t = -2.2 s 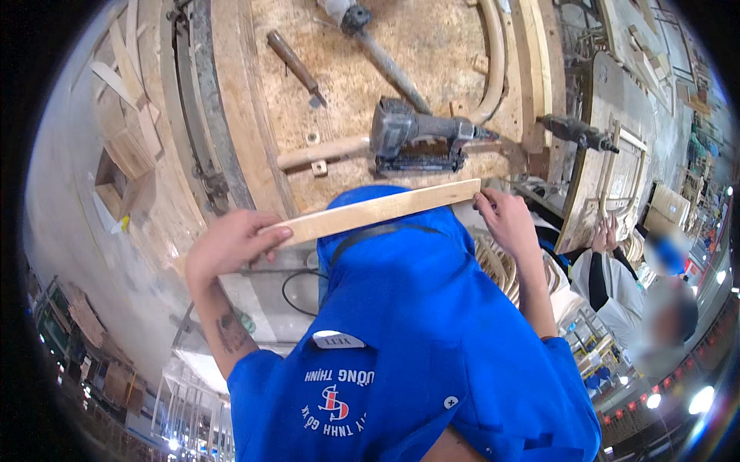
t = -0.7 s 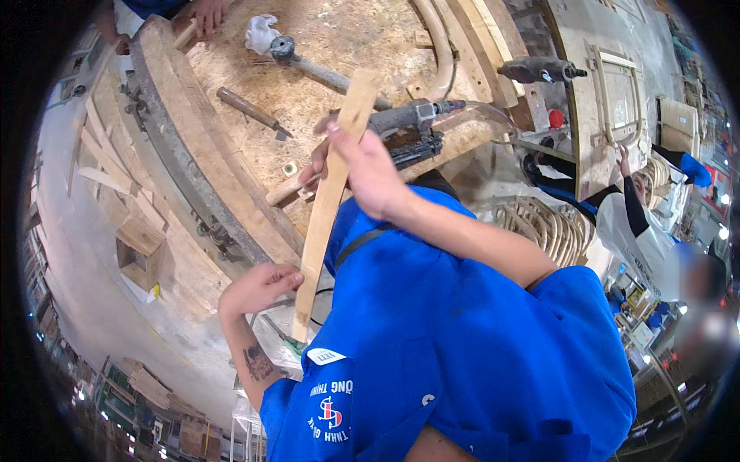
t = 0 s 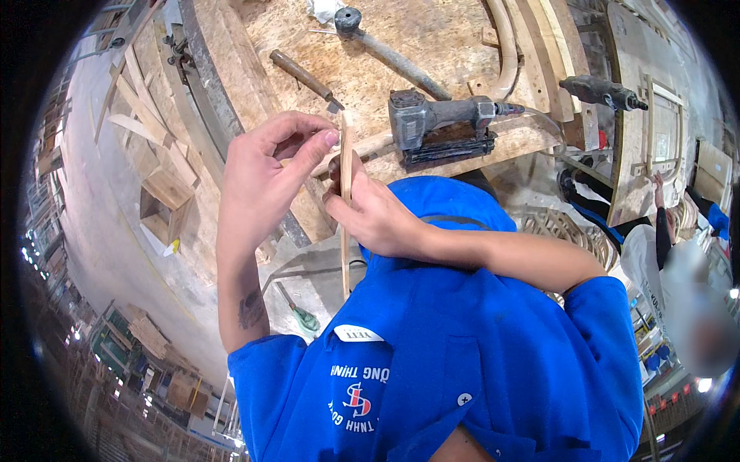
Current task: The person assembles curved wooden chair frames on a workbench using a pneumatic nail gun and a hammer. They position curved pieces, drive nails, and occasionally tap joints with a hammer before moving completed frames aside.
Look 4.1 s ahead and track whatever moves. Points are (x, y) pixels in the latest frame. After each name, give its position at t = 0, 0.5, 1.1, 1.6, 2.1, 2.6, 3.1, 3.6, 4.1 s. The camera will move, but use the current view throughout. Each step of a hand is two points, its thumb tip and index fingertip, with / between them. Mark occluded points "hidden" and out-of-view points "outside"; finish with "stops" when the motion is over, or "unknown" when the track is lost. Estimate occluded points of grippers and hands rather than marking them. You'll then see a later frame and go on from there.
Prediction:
flat wooden slat: (346, 191) (335, 197) (338, 210) (348, 207) (345, 217) (342, 212) (366, 149) (339, 172) (282, 50)
left hand: (329, 135)/(327, 129) (316, 153)/(316, 148) (325, 171)/(333, 159) (335, 149)/(339, 120) (359, 156)/(353, 146) (366, 147)/(363, 137) (375, 166)/(368, 152) (358, 195)/(340, 165) (273, 33)/(265, 37)
right hand: (330, 198)/(335, 164) (323, 209)/(335, 169) (328, 228)/(338, 172) (334, 207)/(331, 207) (342, 207)/(331, 199) (347, 194)/(336, 183) (349, 194)/(342, 172) (348, 129)/(368, 106) (451, 130)/(452, 90)

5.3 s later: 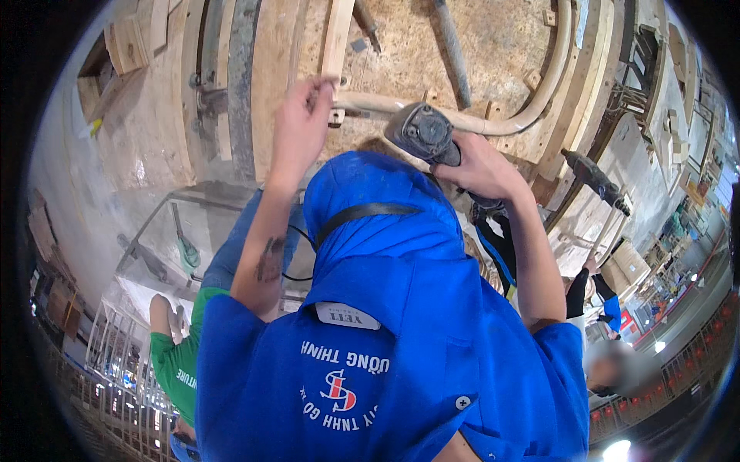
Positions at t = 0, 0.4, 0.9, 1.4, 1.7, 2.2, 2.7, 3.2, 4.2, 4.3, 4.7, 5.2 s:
flat wooden slat: (339, 29) outside stops
gray pneumatic nail gun: (442, 148) (397, 113) (383, 97) (389, 87) outside outside hidden (536, 108) hidden hidden hidden (507, 245)
left hand: (331, 91)/(334, 82) (383, 136)/(380, 136) (376, 122)/(373, 129) (379, 121)/(376, 126) (401, 1)/(431, 14) outside outside outside outside outside outside outside
right hand: (438, 170)/(436, 149) (389, 133)/(398, 125) (375, 115)/(388, 109) (388, 106)/(402, 111) outside unknown

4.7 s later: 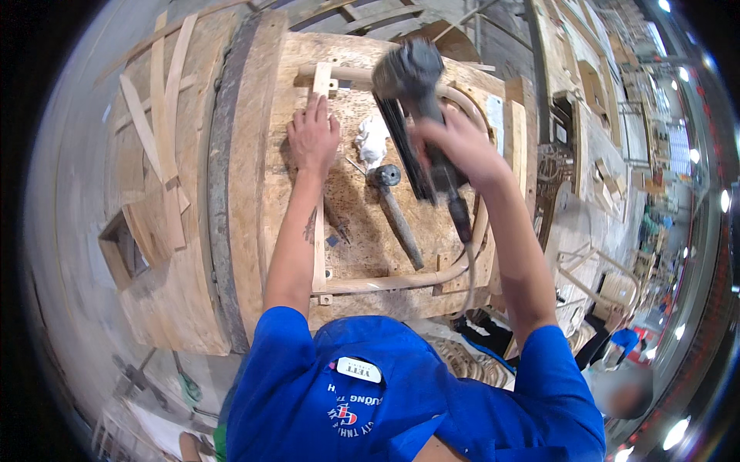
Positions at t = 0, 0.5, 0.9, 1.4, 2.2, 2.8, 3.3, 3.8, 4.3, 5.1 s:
flat wooden slat: (319, 196) (319, 196) (319, 196) (319, 196) (319, 196) (319, 196) (319, 196) (319, 196) (281, 147) outside
gray pneumatic nail gun: (421, 121) (472, 360) (516, 351) (540, 241) (523, 221) (530, 226) stops
U-shaped wooden chair frame: (481, 214) (481, 214) (481, 214) (481, 214) (476, 173) (475, 177) (484, 192) (489, 198) (516, 209) hidden
left hand: (331, 116)/(320, 94) (314, 169)/(293, 157) (335, 171)/(322, 168) (383, 253)/(365, 235) (476, 191)/(464, 188) (473, 199)/(465, 195) (406, 284)/(395, 263) (413, 275)/(415, 258) (425, 267)/(429, 249) unknown
right hand: (412, 128)/(417, 136) (460, 370)/(469, 348) (506, 351)/(514, 342) (530, 253)/(547, 228) (536, 249)/(543, 237) (521, 280)/(529, 271) (523, 273)/(532, 266) (521, 270)/(530, 265) (523, 271)/(531, 265) (630, 345)/(640, 342)

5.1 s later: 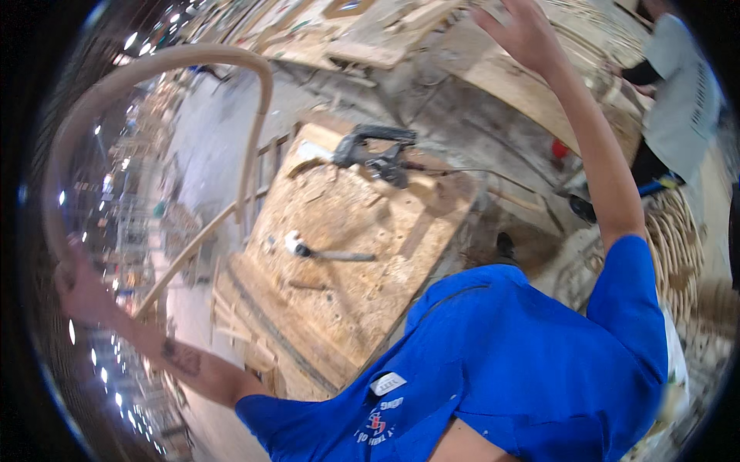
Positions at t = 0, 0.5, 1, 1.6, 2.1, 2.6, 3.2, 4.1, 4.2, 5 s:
flat wooden slat: (185, 256) (326, 206) (562, 152) (521, 155) (523, 157) (527, 160) hidden hidden hidden hidden
U-shaped wooden chair frame: (127, 75) (337, 13) (594, 100) (513, 175) (510, 193) (526, 195) (526, 195) hidden hidden hidden

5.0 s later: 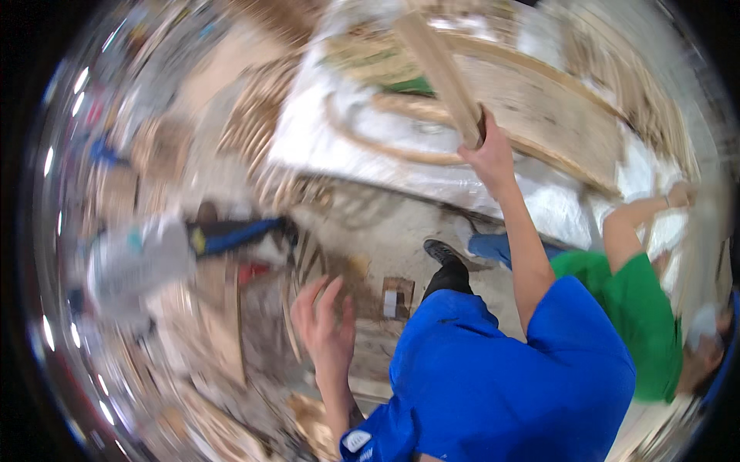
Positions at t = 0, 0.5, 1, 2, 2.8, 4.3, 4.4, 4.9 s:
round wooden rod: (437, 83) (305, 455) (388, 448) (390, 440) (407, 441) stops
round wooden rod: (451, 76) (281, 437) (278, 445) (291, 444) (350, 454) (361, 451) (362, 450) outside
left hand: (342, 303)/(336, 281) (314, 438)/(304, 435) (392, 440)/(392, 447) (393, 431)/(392, 436) (416, 435)/(416, 437) outside outside outside
right hand: (458, 150)/(476, 112) (313, 412)/(276, 401) (287, 424)/(278, 414) (309, 422)/(299, 417) (351, 438)/(340, 435) (366, 444)/(356, 440) (366, 442)/(357, 439) (365, 456)/outside

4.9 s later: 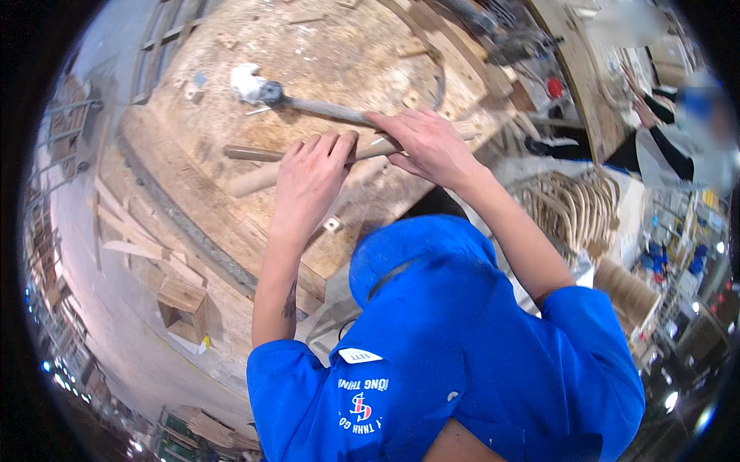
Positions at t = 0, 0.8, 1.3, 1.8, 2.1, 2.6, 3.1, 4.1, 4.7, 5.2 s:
round wooden rod: (353, 154) (223, 46) (193, 62) stops
curved wooden rail: hidden hidden hidden (546, 333) (546, 333) (546, 333) (546, 333) (599, 303) (707, 343) outside
left hand: (353, 172)/(349, 138) (227, 47)/(219, 42) (195, 70)/(183, 67) (482, 70)/(472, 44) (572, 217)/(582, 211) (531, 234)/(545, 232) (500, 210)/(501, 199) (460, 220)/(456, 206) (400, 139)/(399, 128) (350, 128)/(347, 117)
right hand: (395, 157)/(371, 118) (417, 129)/(414, 108) (450, 136)/(454, 115) (518, 240)/(525, 228) (538, 270)/(540, 263) (535, 254)/(535, 249) (517, 249)/(518, 249) (602, 300)/(607, 303) unknown

